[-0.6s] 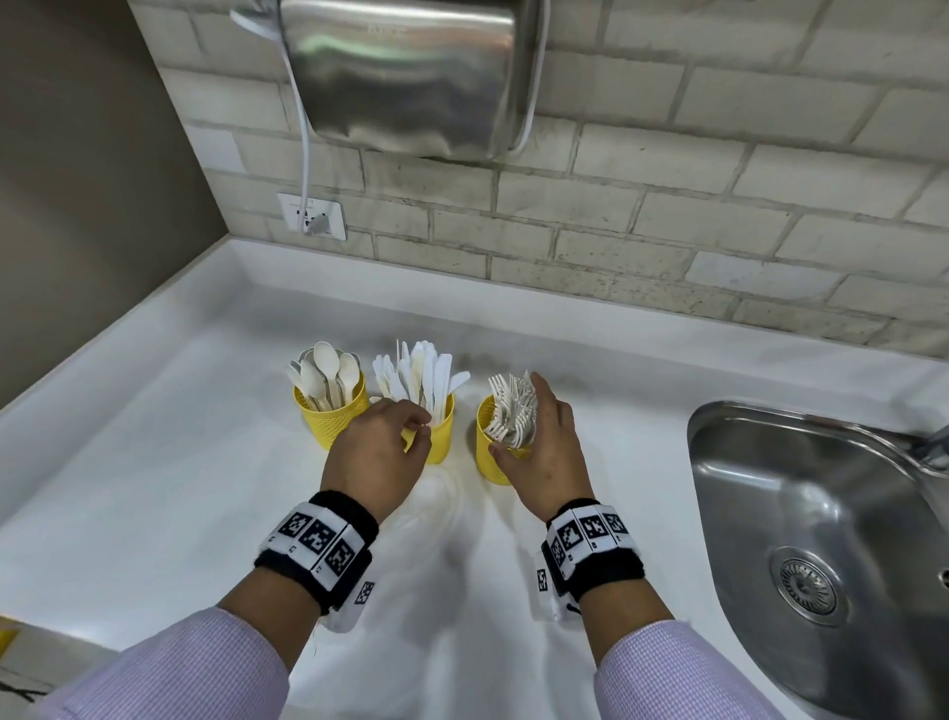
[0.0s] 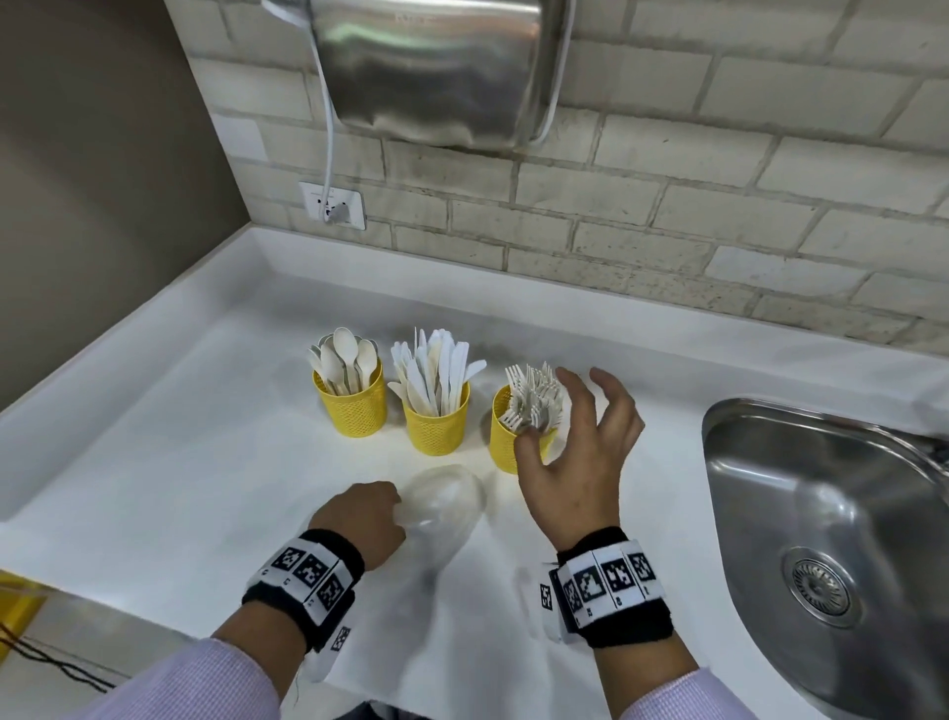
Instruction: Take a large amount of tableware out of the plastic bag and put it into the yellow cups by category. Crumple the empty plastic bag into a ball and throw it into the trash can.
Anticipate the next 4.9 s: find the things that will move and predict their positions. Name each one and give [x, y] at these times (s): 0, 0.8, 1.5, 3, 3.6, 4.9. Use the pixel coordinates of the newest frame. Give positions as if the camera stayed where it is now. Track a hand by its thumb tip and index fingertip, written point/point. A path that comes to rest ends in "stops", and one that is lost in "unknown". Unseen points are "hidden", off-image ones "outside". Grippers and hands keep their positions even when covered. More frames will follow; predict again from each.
translucent white plastic bag: [437, 509] [422, 417] [298, 439] [277, 426] [277, 446] [218, 427]
left hand: [399, 525]/[396, 505] [370, 414]/[372, 396] [276, 413]/[286, 427] [256, 360]/[289, 354] [299, 490]/[305, 495] [232, 426]/[240, 450]
right hand: [533, 429]/[562, 374] [509, 405]/[496, 385] [339, 450]/[330, 399] [294, 469]/[313, 456] [322, 414]/[301, 393] [261, 418]/[245, 413]

